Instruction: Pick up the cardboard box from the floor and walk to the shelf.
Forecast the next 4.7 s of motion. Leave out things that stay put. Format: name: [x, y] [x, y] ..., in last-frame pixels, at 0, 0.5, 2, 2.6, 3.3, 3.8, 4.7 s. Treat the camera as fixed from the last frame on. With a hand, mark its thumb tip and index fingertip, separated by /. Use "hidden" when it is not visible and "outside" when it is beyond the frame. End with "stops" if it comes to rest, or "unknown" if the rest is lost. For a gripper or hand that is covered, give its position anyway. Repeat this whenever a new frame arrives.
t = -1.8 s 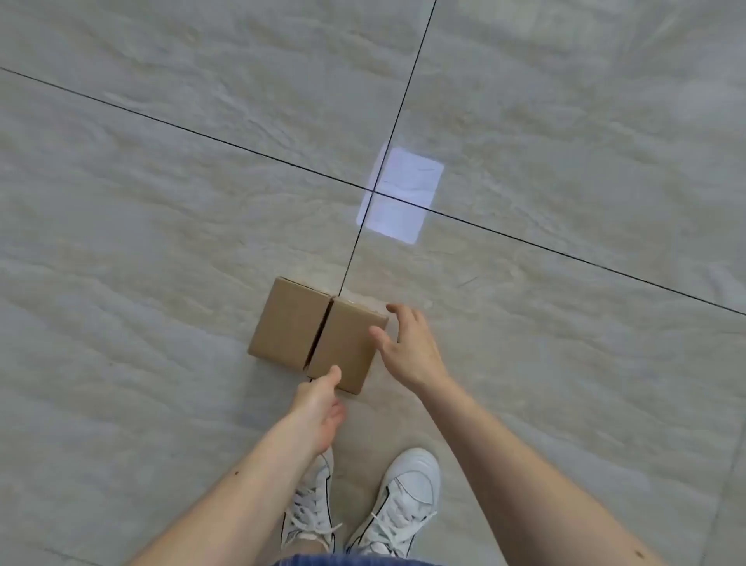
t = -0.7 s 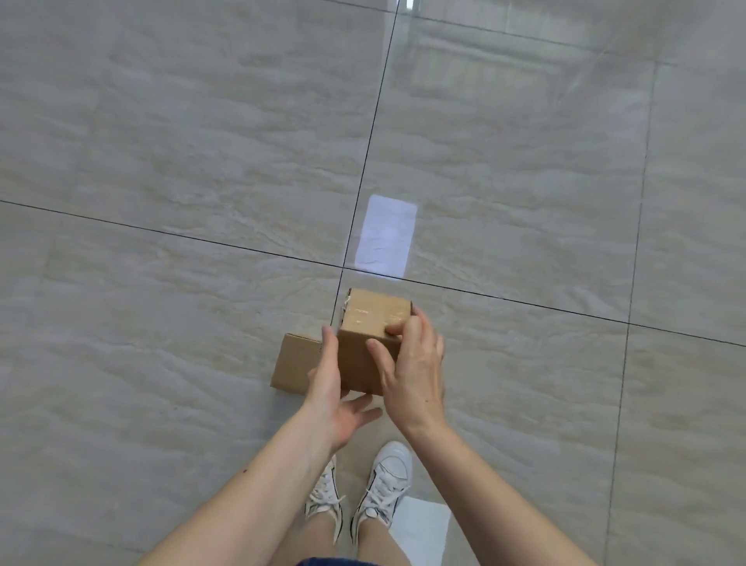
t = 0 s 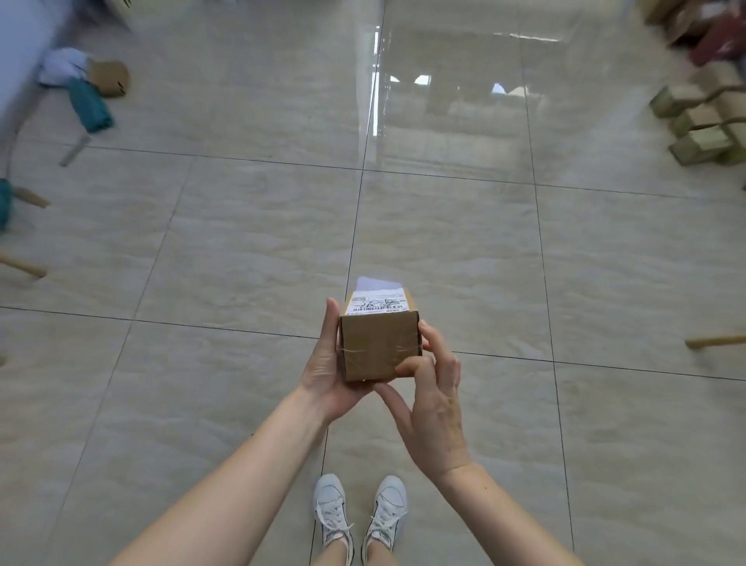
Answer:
small cardboard box with white label: [380, 336] [378, 313] [398, 310] [414, 314] [425, 296] [438, 277] [516, 39]
left hand: [333, 299]/[393, 321] [360, 296]/[361, 298] [360, 294]/[335, 281] [369, 300]/[348, 294] [400, 306]/[379, 275] [411, 279]/[379, 246] [487, 27]/[445, 41]
right hand: [379, 381]/[395, 372] [357, 382]/[440, 310] [455, 300]/[476, 241] [470, 279]/[486, 258] [465, 284]/[479, 270] [483, 278]/[491, 264] [568, 34]/[558, 39]

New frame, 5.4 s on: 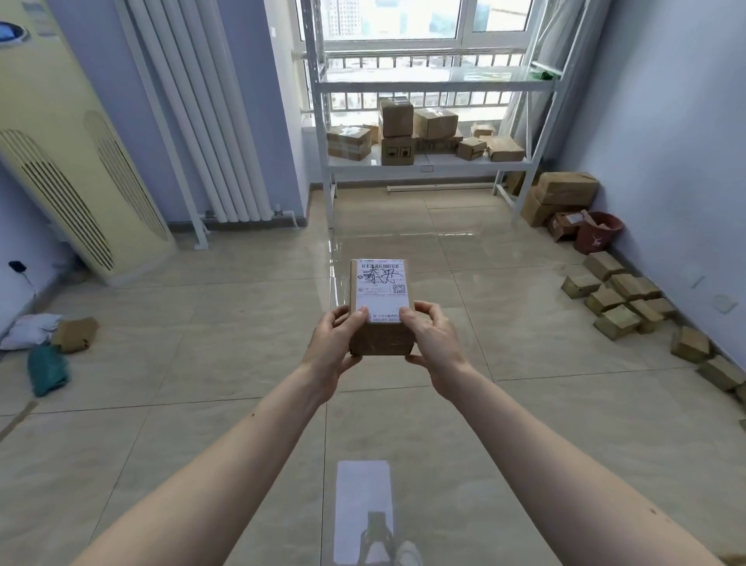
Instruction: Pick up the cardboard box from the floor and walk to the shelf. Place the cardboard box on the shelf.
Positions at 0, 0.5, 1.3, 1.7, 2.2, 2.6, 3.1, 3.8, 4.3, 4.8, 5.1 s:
small cardboard box with white label: [381, 306] [375, 209] [353, 133] [355, 110] [346, 87] [347, 83] [356, 70] stops
left hand: [364, 308]/[355, 307] [364, 211]/[358, 216] [344, 132]/[340, 139] [348, 109]/[344, 117] [340, 86]/[337, 92] [342, 82]/[340, 86] [351, 70]/[350, 73] [350, 57]/[349, 67] [352, 63]/[352, 69] [352, 63]/[352, 71] [354, 69]/[344, 69]
right hand: [401, 305]/[407, 303] [389, 206]/[393, 208] [361, 129]/[365, 133] [363, 105]/[366, 109] [352, 84]/[356, 88] [353, 79]/[357, 84] [361, 67]/[364, 71] [358, 59]/[361, 64] [358, 60]/[361, 66] [360, 63]/[362, 69] [357, 68]/[367, 67]

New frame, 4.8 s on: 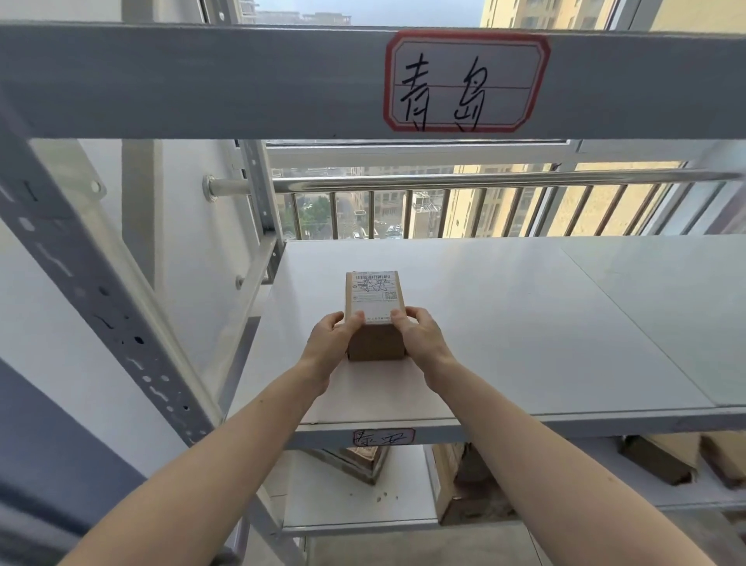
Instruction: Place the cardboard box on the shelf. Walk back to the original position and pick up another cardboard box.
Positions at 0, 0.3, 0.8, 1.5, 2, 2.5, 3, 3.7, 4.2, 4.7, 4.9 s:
small cardboard box with white label: [374, 315] [376, 314] [375, 308] [367, 286] [368, 287] [368, 288] [368, 288] hidden hidden hidden hidden
left hand: [363, 311]/[359, 315] [369, 341]/[332, 310] [358, 338]/[355, 318] [352, 315]/[351, 300] [354, 320]/[343, 310] [342, 326]/[321, 311] [285, 380]/[274, 373] outside unknown
right hand: [394, 308]/[397, 310] [383, 339]/[414, 309] [389, 335]/[396, 314] [381, 311]/[386, 295] [380, 317]/[397, 297] [396, 327]/[406, 328] [338, 374]/[341, 373] outside unknown

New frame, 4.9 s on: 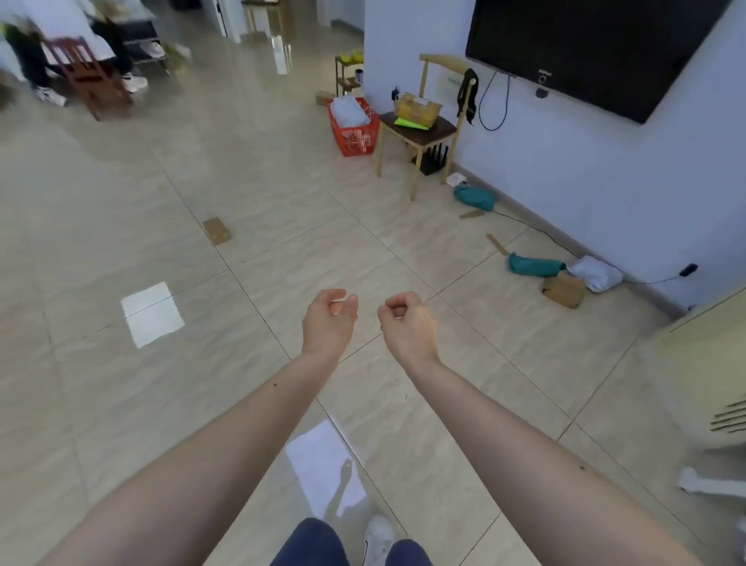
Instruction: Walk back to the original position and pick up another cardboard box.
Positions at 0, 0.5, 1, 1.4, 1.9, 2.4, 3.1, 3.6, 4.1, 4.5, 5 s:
left hand: [354, 295]/[347, 294] [249, 231]/[247, 235] [185, 178]/[185, 184] [148, 137]/[150, 144] [98, 108]/[100, 114] [94, 84]/[97, 89] [98, 55]/[103, 60] [139, 52]/[144, 58] [181, 52]/[185, 57] [194, 63]/[196, 66] [175, 105]/[180, 112]
right hand: [384, 307]/[386, 304] [274, 235]/[276, 235] [211, 179]/[214, 181] [174, 136]/[176, 137] [120, 110]/[120, 109] [112, 87]/[115, 90] [112, 64]/[114, 65] [144, 63]/[146, 65] [176, 61]/[178, 62] [182, 68]/[184, 70] [158, 107]/[159, 111]

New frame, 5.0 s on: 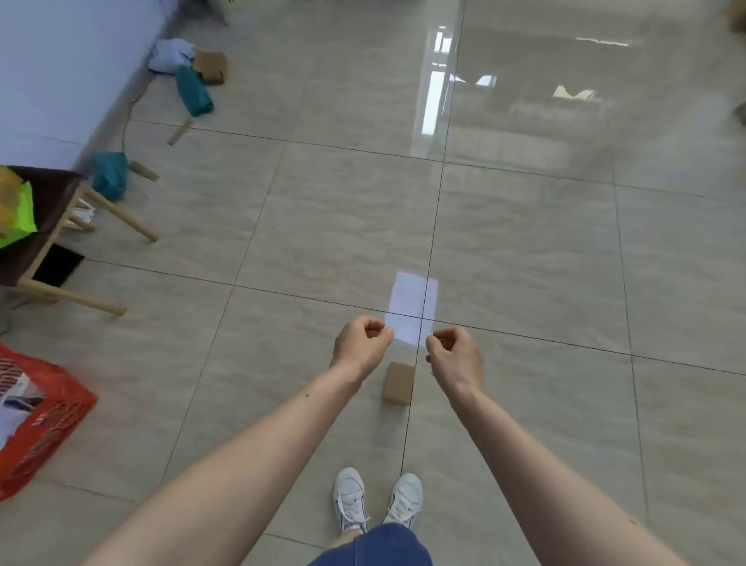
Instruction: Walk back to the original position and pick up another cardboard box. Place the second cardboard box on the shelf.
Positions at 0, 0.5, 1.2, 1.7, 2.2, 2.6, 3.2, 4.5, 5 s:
small taped cardboard box with white label: [399, 383] [399, 383] [400, 384] [403, 384] [415, 381] [438, 357] [461, 343] [486, 310] [499, 322]
left hand: [390, 329]/[386, 328] [402, 386]/[392, 380] [394, 385]/[386, 375] [396, 387]/[392, 377] [411, 364]/[400, 370] [442, 323]/[430, 330] [464, 381]/[434, 300] [505, 316]/[433, 258] [473, 294]/[445, 283]
right hand: [429, 336]/[430, 338] [425, 380]/[433, 379] [404, 384]/[413, 382] [408, 388]/[414, 383] [423, 395]/[435, 378] [444, 384]/[464, 348] [478, 343]/[511, 318] [522, 310]/[540, 312] [551, 320]/[562, 305]

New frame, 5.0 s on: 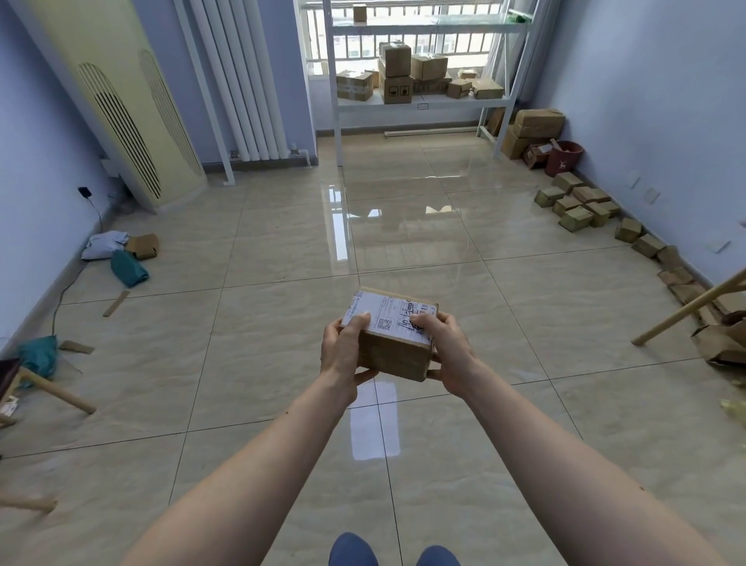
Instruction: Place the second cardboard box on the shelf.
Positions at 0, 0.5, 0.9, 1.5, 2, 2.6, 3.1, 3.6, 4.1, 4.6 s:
small taped cardboard box with white label: [390, 333] [400, 332] [401, 328] [411, 331] [407, 308] [413, 283] [400, 232] [376, 167] [384, 121] [378, 88]
left hand: [368, 317]/[356, 322] [383, 317]/[368, 318] [389, 322]/[370, 326] [400, 318]/[396, 316] [398, 299]/[378, 299] [410, 283]/[400, 275] [396, 230]/[385, 229] [371, 166]/[367, 165] [381, 120]/[380, 114] [376, 87]/[375, 82]
right hand: [408, 318]/[422, 316] [424, 320]/[424, 319] [413, 320]/[431, 323] [423, 312]/[429, 308] [418, 305]/[426, 307] [421, 282]/[428, 282] [408, 231]/[411, 233] [381, 166]/[384, 169] [389, 121]/[390, 126] [383, 88]/[383, 92]

